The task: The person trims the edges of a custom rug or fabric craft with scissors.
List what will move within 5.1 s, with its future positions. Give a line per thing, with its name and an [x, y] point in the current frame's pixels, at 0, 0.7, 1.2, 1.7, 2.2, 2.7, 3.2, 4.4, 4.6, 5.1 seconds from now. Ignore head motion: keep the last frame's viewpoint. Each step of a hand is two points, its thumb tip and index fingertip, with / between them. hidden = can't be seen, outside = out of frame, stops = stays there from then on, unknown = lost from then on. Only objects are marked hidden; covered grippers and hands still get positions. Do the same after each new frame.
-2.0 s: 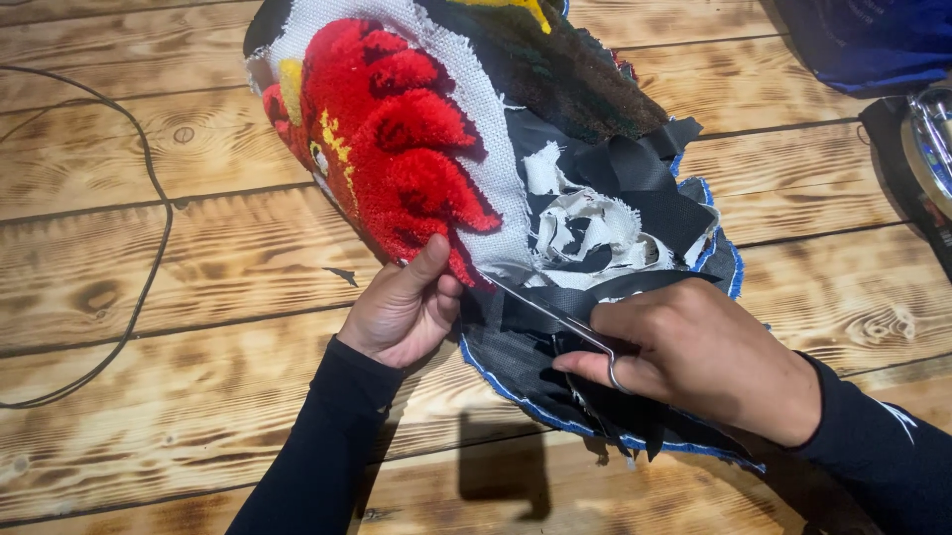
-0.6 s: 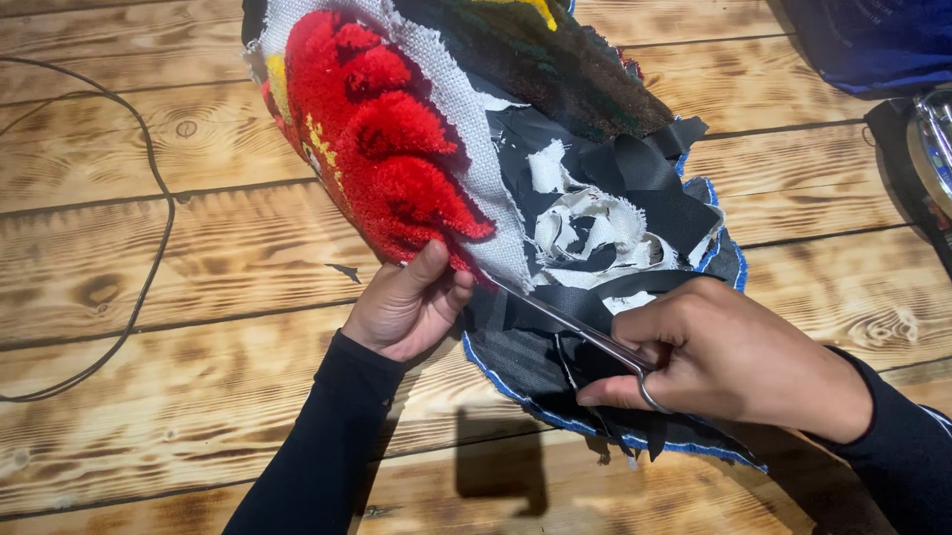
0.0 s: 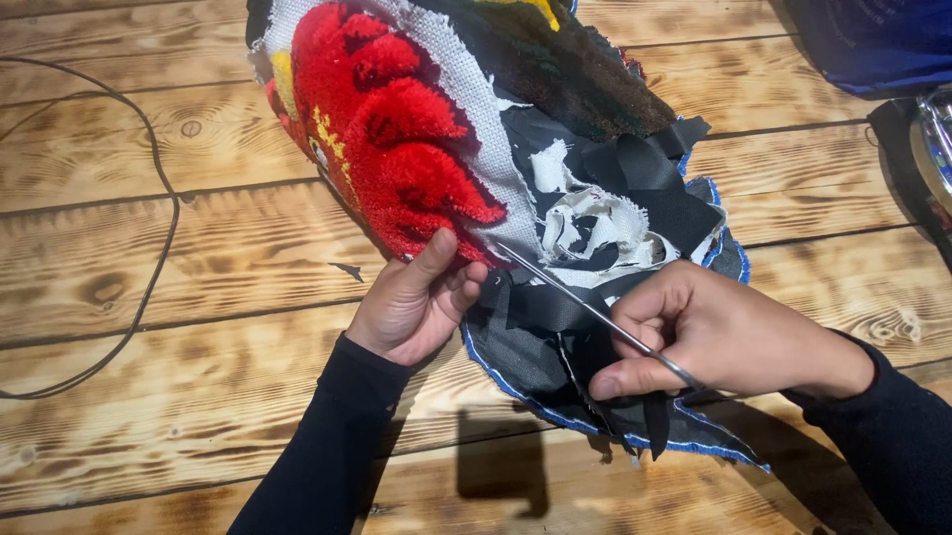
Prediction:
tufted rooster rug with red head and black backing: [409, 126] [408, 122] [405, 123] [406, 124] [402, 124] [401, 122] [416, 119] [424, 117] stops
long metal scissors: [598, 317] [588, 316] [580, 318] [579, 320] [572, 316] [571, 316] [571, 303] [579, 316] [578, 312] [580, 307]
left hand: [440, 237]/[467, 226] [434, 231]/[465, 221] [434, 231]/[466, 219] [432, 234]/[469, 218] [431, 234]/[468, 217] [431, 233]/[461, 218] [452, 231]/[471, 215] [472, 236]/[476, 208] [474, 237]/[480, 207] [474, 236]/[479, 197]
right hand: [596, 387]/[683, 343] [595, 392]/[691, 340] [577, 386]/[660, 339] [579, 399]/[665, 334] [570, 382]/[647, 339] [569, 394]/[654, 338] [555, 382]/[636, 348] [566, 388]/[649, 363] [570, 385]/[653, 344] [570, 380]/[661, 345]

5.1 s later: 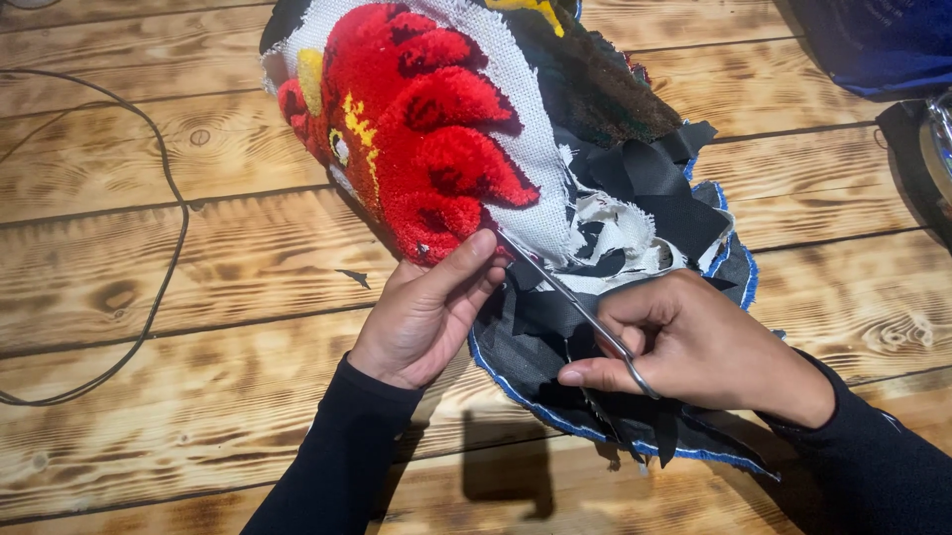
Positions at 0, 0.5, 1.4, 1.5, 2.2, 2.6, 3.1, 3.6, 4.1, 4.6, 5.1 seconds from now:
long metal scissors: [582, 311] [564, 302] [600, 321] [601, 321] [598, 323] [587, 320] [587, 322] [582, 322] [582, 325] [588, 329] [592, 331]
left hand: [476, 241]/[481, 203] [466, 232]/[475, 205] [477, 248]/[483, 217] [476, 248]/[483, 215] [476, 248]/[486, 207] [470, 244]/[479, 202] [474, 247]/[485, 208] [475, 246]/[484, 205] [476, 251]/[485, 210] [476, 252]/[488, 215] [482, 259]/[491, 217]
right hand: [573, 383]/[663, 347] [553, 360]/[616, 345] [602, 391]/[686, 349] [603, 393]/[687, 351] [595, 395]/[682, 362] [584, 388]/[679, 355] [583, 400]/[674, 361] [576, 389]/[667, 359] [578, 402]/[664, 358] [585, 407]/[667, 379] [591, 401]/[667, 368]

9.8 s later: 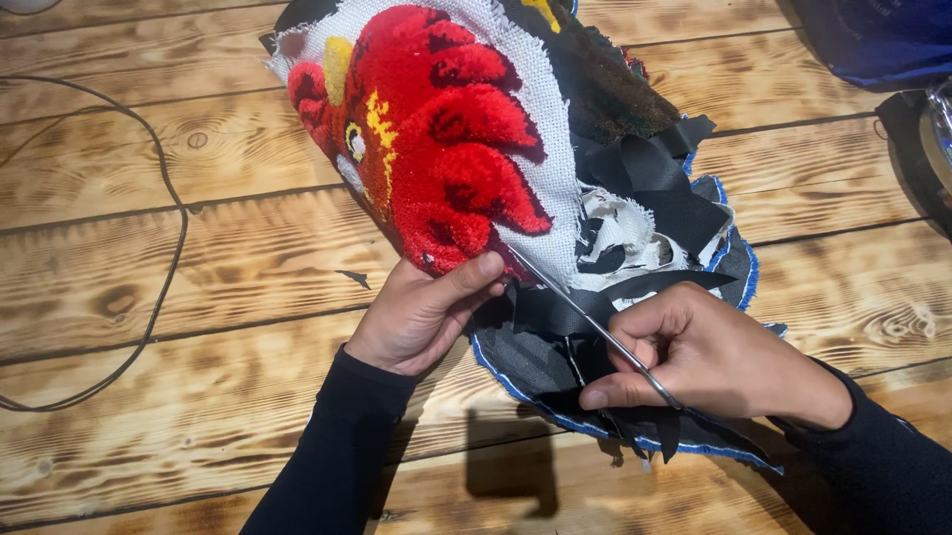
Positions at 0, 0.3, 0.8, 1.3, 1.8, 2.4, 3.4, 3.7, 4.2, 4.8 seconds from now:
right hand: [591, 401]/[678, 368] [585, 390]/[669, 369] [602, 407]/[663, 378] [596, 402]/[671, 373] [593, 409]/[680, 367] [604, 409]/[681, 383] [591, 391]/[677, 346] [587, 387]/[681, 350] [586, 402]/[673, 354] [577, 391]/[667, 354]

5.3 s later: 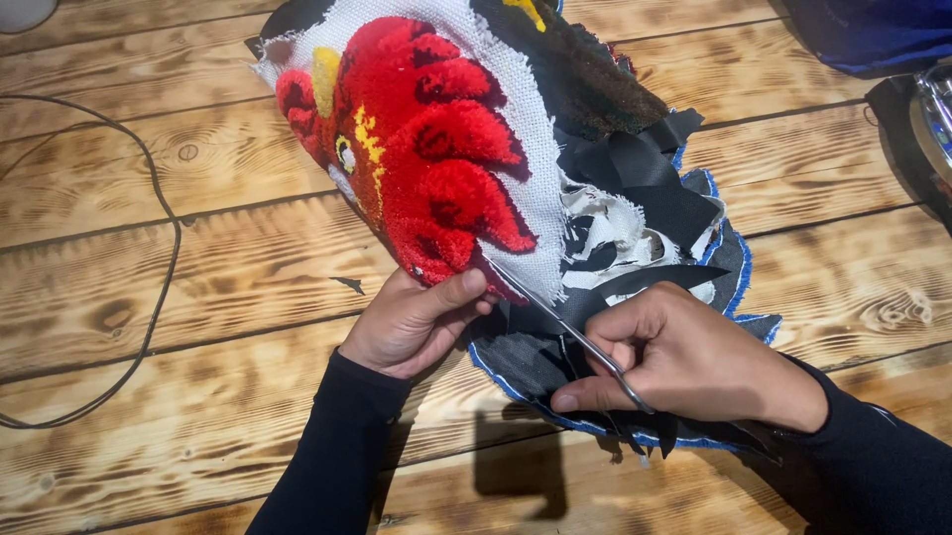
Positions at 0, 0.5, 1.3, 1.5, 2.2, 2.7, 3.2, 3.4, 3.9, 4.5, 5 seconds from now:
tufted rooster rug with red head and black backing: [433, 146] [424, 145] [407, 147] [395, 158] [354, 163] [324, 181] [248, 252] [257, 246] [284, 244] [287, 250] [278, 261]
long metal scissors: [574, 334] [568, 340] [552, 325] [551, 335] [542, 315] [453, 215] [330, 279] [337, 308] [422, 374] [410, 417] [405, 428]
left hand: [474, 276]/[489, 236] [467, 278]/[484, 239] [431, 266]/[448, 234] [405, 244]/[435, 222] [420, 254]/[420, 246] [398, 280]/[409, 270] [310, 405]/[251, 346] [325, 393]/[312, 392] [324, 392]/[311, 385] [334, 401]/[321, 405] [328, 400]/[314, 409]
right hand: [565, 407]/[649, 359] [561, 412]/[644, 380] [534, 377]/[611, 350] [537, 392]/[617, 354] [542, 384]/[616, 340] [456, 284]/[457, 248] [337, 336]/[343, 345] [337, 369]/[346, 373] [415, 450]/[430, 452] [420, 440]/[453, 473] [420, 446]/[448, 487]

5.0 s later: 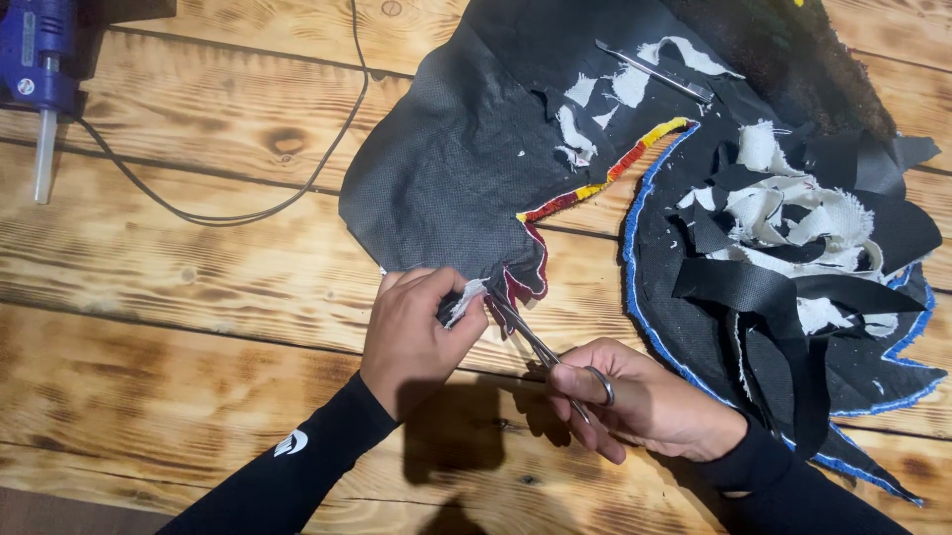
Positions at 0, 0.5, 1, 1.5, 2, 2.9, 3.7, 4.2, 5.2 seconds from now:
long metal scissors: [544, 352] [544, 370] [541, 375] [550, 361] [544, 365] [548, 366] [550, 353] [548, 353] [542, 356]
left hand: [482, 300]/[463, 305] [488, 304]/[469, 306] [491, 331]/[481, 316] [485, 304]/[470, 307] [483, 301]/[466, 304] [495, 315]/[485, 282] [489, 277]/[471, 285] stops
right hand: [561, 374]/[573, 422] [550, 393]/[562, 438] [538, 414]/[554, 447] [571, 385]/[580, 427] [555, 395]/[562, 436] [552, 393]/[566, 429] [586, 366]/[578, 415] [569, 372]/[579, 420] [546, 382]/[558, 428]

